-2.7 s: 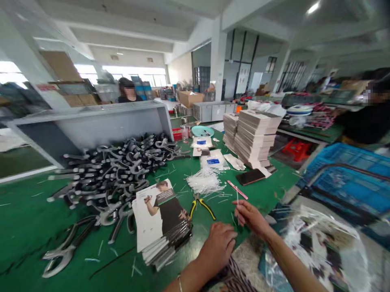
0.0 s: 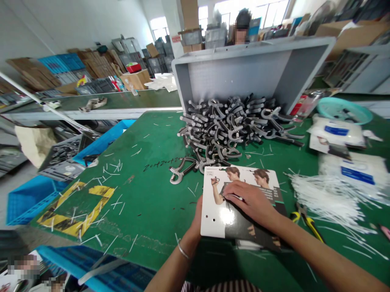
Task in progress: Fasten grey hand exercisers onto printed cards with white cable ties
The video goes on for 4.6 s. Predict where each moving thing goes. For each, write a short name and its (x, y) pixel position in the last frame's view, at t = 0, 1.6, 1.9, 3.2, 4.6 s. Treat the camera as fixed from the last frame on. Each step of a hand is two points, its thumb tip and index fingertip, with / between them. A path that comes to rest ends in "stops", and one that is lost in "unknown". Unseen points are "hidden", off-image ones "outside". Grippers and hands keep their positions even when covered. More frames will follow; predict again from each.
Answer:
printed backing card: (229, 204) (230, 200) (229, 197) (243, 197) (252, 194)
right hand: (228, 196)/(224, 197) (236, 194)/(228, 193) (232, 197)/(228, 194) unknown

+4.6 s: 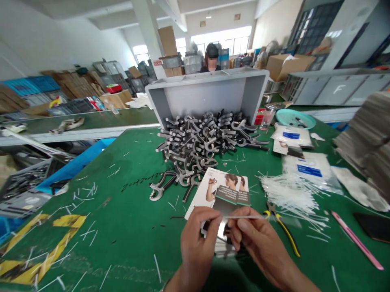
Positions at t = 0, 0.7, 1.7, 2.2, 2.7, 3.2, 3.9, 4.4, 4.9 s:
printed backing card: (214, 199) (211, 202) (203, 217) (202, 218) (203, 218) (203, 217) (202, 218) (214, 201) (220, 203)
white cable tie: hidden hidden hidden hidden hidden hidden hidden (214, 205) (225, 215)
white cable tie: (243, 217) (248, 196) (195, 194) (191, 194) (189, 196) (190, 195) (188, 202) (203, 216) (225, 223)
left hand: (219, 219)/(219, 216) (188, 207)/(191, 207) (192, 204)/(190, 199) (187, 226)/(192, 226) (188, 233)/(195, 231) (194, 210)/(194, 202) (178, 199)/(181, 195) (198, 214)/(194, 207) (206, 223)/(203, 219)
right hand: (239, 220)/(234, 218) (243, 194)/(239, 196) (192, 196)/(192, 197) (193, 195)/(187, 178) (190, 198)/(191, 198) (193, 195)/(192, 197) (191, 201)/(192, 203) (234, 173)/(230, 172) (207, 166)/(207, 161)

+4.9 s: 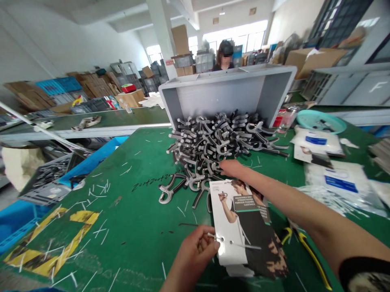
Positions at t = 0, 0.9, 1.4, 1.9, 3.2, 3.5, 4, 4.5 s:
printed backing card: (235, 217) (241, 233) (241, 233) (241, 233) (241, 233) (241, 233) (241, 233) (227, 210)
grey hand exerciser: hidden (230, 220) (239, 216) (242, 222) (241, 223) (241, 223) (242, 223) (233, 215)
white cable tie: (242, 233) hidden hidden hidden (239, 213) (238, 213) (240, 215) (235, 222)
white cable tie: (244, 246) (233, 245) (227, 245) (227, 245) (227, 245) (227, 245) hidden hidden
left hand: (219, 240)/(216, 233) (210, 209)/(212, 197) (223, 215)/(223, 208) (232, 202)/(240, 200) (238, 209)/(242, 208) (237, 209)/(241, 208) (239, 213)/(243, 213) (256, 250)/(257, 254)
right hand: (219, 171)/(218, 166) (239, 219)/(231, 221) (255, 216)/(245, 208) (254, 234)/(246, 226) (244, 220)/(245, 226) (244, 221)/(246, 228) (242, 217)/(242, 222) (242, 213)/(237, 200)

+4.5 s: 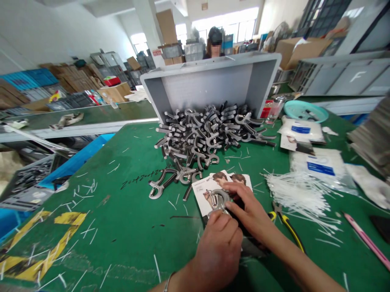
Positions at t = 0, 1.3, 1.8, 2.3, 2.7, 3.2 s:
printed backing card: (214, 199) (227, 214) stops
grey hand exerciser: (219, 203) (225, 212) stops
white cable tie: hidden (210, 230) (222, 232) stops
left hand: (240, 233)/(242, 236) (198, 226)/(198, 215) (215, 230)/(217, 228) (219, 233)/(221, 233) stops
right hand: (228, 201)/(223, 188) (223, 234)/(221, 233) (234, 234)/(236, 239) (230, 231)/(234, 240) (228, 232)/(233, 241) (224, 233)/(230, 241)

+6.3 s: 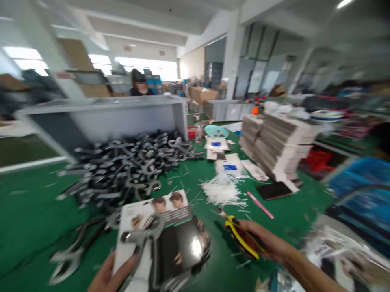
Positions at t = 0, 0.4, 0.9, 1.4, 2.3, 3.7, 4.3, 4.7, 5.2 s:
printed backing card: (147, 245) (152, 232) (158, 230) (162, 231) (143, 209) outside stops
printed backing card: (184, 231) (184, 231) (184, 231) (184, 231) (184, 231) (184, 231) (172, 225) (165, 227) (140, 232)
grey hand exerciser: (145, 247) (161, 233) (167, 236) (169, 235) (144, 211) outside stops
yellow-handled cutting pliers: (238, 231) (199, 247) (180, 255) (181, 247) (150, 291) (212, 230) stops
white cable tie: hidden hidden hidden hidden hidden hidden hidden (206, 172) (199, 178)
pile of white cable ties: (222, 190) (222, 190) (222, 190) (222, 190) (222, 190) (222, 190) (199, 174) (198, 178) (198, 178)
left hand: (148, 242)/(149, 231) (138, 249)/(133, 230) (139, 256)/(137, 229) (141, 252)/(139, 229) (116, 240)/(113, 227) (75, 289)/(72, 273) (166, 234)/(145, 220) (162, 232)/(149, 217) (138, 236)/(128, 221)
right hand: (237, 229)/(228, 236) (207, 257)/(194, 260) (191, 262)/(186, 270) (184, 258)/(187, 265) outside (226, 208)/(221, 202) (201, 181)/(200, 177) (203, 173)/(202, 173) (197, 176)/(195, 169)

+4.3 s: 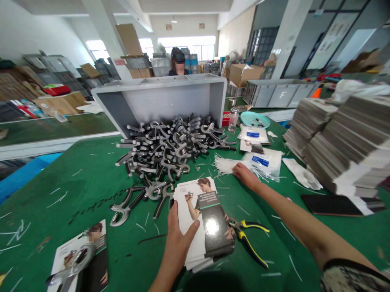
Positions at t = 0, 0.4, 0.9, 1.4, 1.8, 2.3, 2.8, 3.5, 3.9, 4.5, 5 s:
printed backing card: (203, 216) (197, 217) (170, 218) (149, 239) (146, 242) (155, 240) (168, 241) (160, 236) (162, 237) stops
white cable tie: hidden (239, 166) (233, 172) (188, 186) (174, 205) (175, 226) (173, 229) (174, 214) (177, 218) stops
left hand: (194, 219)/(176, 201) (192, 218)/(180, 199) (171, 216)/(164, 199) (156, 232)/(150, 216) (146, 229)/(153, 218) (164, 233)/(165, 223) (176, 236)/(177, 223) (164, 242)/(170, 228) (169, 243)/(175, 236) (170, 234)/(171, 237) (170, 234)/(169, 233)
right hand: (232, 174)/(231, 169) (236, 166)/(234, 166) (232, 170)/(229, 161) (185, 189)/(183, 191) (172, 209)/(168, 208) (174, 224)/(165, 227) (172, 229)/(168, 232) (176, 215)/(171, 217) (178, 218)/(172, 222) (182, 219)/(170, 224) (181, 218)/(170, 222)

